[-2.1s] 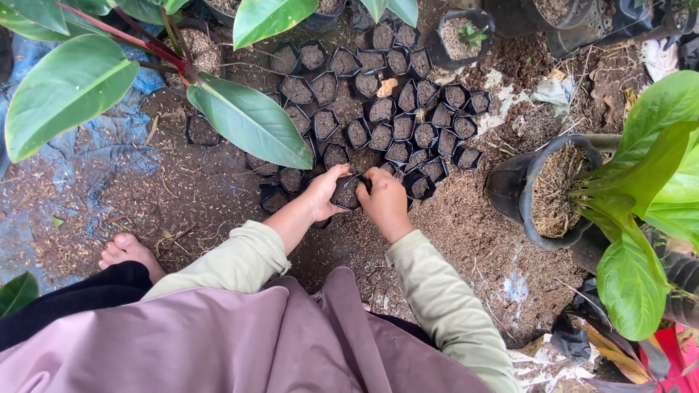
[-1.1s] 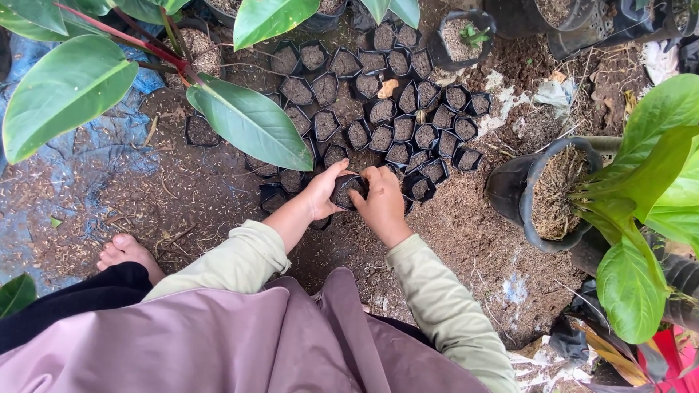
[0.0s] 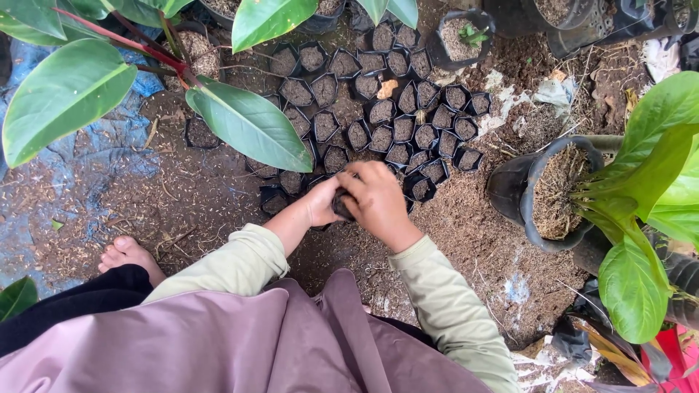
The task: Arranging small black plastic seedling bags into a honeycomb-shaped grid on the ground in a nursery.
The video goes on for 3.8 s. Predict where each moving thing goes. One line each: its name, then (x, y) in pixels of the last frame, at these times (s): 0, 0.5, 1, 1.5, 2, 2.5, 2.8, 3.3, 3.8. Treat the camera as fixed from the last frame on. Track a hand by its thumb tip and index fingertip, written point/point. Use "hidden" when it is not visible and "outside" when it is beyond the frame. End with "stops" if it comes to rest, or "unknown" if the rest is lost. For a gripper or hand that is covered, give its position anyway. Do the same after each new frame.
small black soil-filled seedling bag: (343, 204) (350, 194) (344, 178) (344, 176) (345, 172) (362, 193) (372, 228) (375, 218) (379, 215)
left hand: (350, 172)/(361, 187) (349, 164)/(364, 170) (336, 150)/(357, 160) (336, 147)/(357, 158) (333, 146)/(358, 148) (348, 179)/(359, 182) (361, 210)/(363, 216) (371, 208)/(360, 205) (373, 213)/(364, 207)
right hand: (346, 198)/(339, 182) (365, 185)/(366, 180) (348, 187)/(354, 170) (329, 200)/(337, 176) (364, 179)/(377, 169) (375, 199)/(378, 198) (384, 224)/(386, 220) (387, 213)/(387, 211) (390, 209)/(394, 205)

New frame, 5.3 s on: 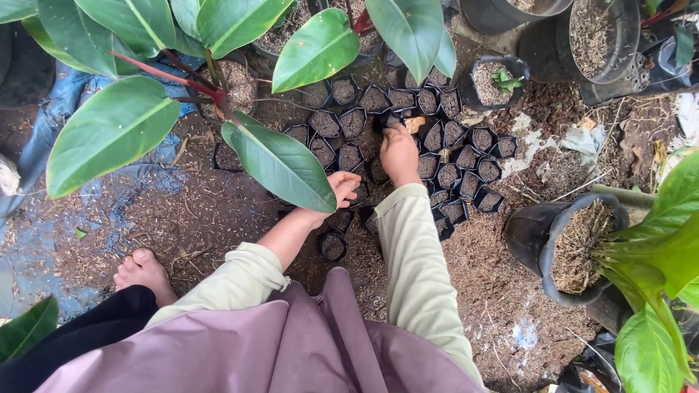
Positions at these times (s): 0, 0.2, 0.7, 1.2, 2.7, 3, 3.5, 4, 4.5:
small black soil-filled seedling bag: (388, 122) (387, 126) (359, 209) (374, 228) (376, 226) (376, 232) (376, 230) (374, 222) (373, 228)
left hand: (354, 181)/(359, 178) (354, 171)/(361, 168) (358, 173)/(374, 183) (373, 190)/(387, 201) (376, 200)/(385, 194) (373, 195)/(398, 206) (366, 187)/(390, 201) (359, 183)/(386, 197) (359, 181)/(391, 202)
right hand: (386, 136)/(384, 133) (386, 144)/(383, 143) (357, 240)/(367, 224) (367, 243)/(384, 221) (372, 240)/(388, 216) (365, 247)/(378, 221) (354, 253)/(369, 225) (362, 239)/(382, 215) (354, 248)/(373, 219)

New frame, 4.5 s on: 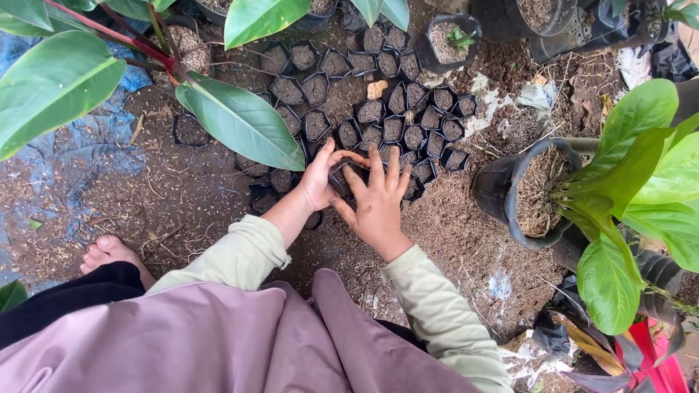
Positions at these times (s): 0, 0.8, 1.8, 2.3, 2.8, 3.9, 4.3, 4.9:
small black soil-filled seedling bag: (346, 178) (344, 176) (352, 177) (344, 172) (347, 191) (346, 200) (351, 191) (339, 184)
left hand: (328, 137)/(362, 156) (323, 135)/(357, 154) (345, 152)/(363, 153) (335, 142)/(347, 153) (347, 152)/(356, 171) (350, 177)/(360, 180) (344, 173)/(357, 168) (334, 162)/(352, 162)
right hand: (329, 200)/(346, 171) (333, 201)/(346, 175) (366, 183)/(376, 170) (345, 195)/(349, 192) (355, 184)/(360, 171) (356, 185)/(356, 179) (363, 173)/(361, 170) (355, 176)/(356, 168)

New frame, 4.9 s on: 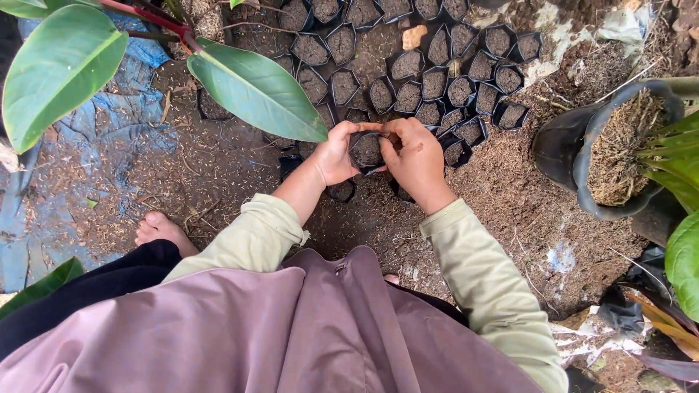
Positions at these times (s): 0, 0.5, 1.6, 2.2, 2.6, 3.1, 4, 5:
left hand: (360, 126)/(382, 125) (359, 128)/(372, 132) (363, 127)/(378, 125) (380, 141)/(381, 137) (379, 141)/(379, 138) (382, 141)/(385, 135) (350, 115)/(378, 137) (358, 119)/(383, 128)
right hand: (384, 141)/(384, 131) (376, 142)/(380, 138) (386, 146)/(390, 144) (392, 147)/(396, 146) (390, 142)/(393, 142) (395, 146)/(398, 144) (387, 143)/(390, 146) (383, 144)/(384, 139)

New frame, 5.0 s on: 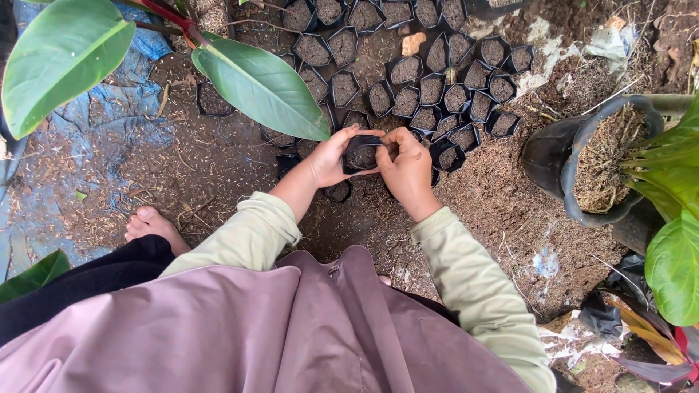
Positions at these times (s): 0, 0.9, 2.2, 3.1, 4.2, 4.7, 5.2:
small black soil-filled seedling bag: (363, 155) (362, 139) (361, 143) (396, 152) (378, 193) stops
left hand: (359, 123)/(383, 133) (337, 104)/(367, 120) (344, 113)/(369, 122) (372, 126)/(391, 126) (372, 179)/(372, 179) (367, 174)/(365, 178) (365, 192)/(362, 192)
right hand: (384, 149)/(385, 144) (348, 171)/(358, 145) (362, 161)/(376, 135) (402, 157)/(411, 152) (387, 189)/(383, 183) (381, 188)/(379, 180) (378, 197)/(381, 194)

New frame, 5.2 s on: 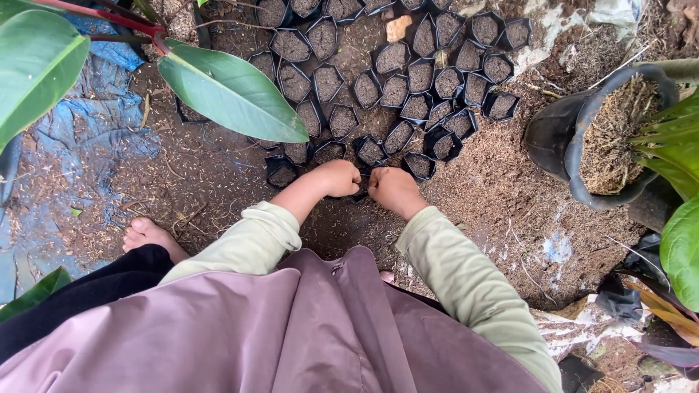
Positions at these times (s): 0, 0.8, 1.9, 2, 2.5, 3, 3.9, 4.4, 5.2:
small black soil-filled seedling bag: (362, 187) (363, 181) (343, 172) stops
small black soil-filled seedling bag: (191, 111) (191, 111) (191, 111) (191, 111) (184, 104) (177, 98) (343, 107) (340, 112) (341, 122)
left hand: (356, 186)/(353, 186) (356, 183)/(350, 176) (304, 118)/(309, 116) (289, 109)/(291, 108) (194, 59)/(192, 61) (196, 107)/(186, 113) (314, 84)/(324, 93) (325, 84)/(346, 92) (337, 98)/(351, 109)
right hand: (370, 190)/(373, 187) (370, 188)/(373, 178) (333, 105)/(335, 99) (319, 124)/(320, 118) (318, 111)/(320, 102) (312, 119)/(313, 111) (350, 93)/(350, 86) (339, 104)/(345, 89) (339, 101)/(334, 97)

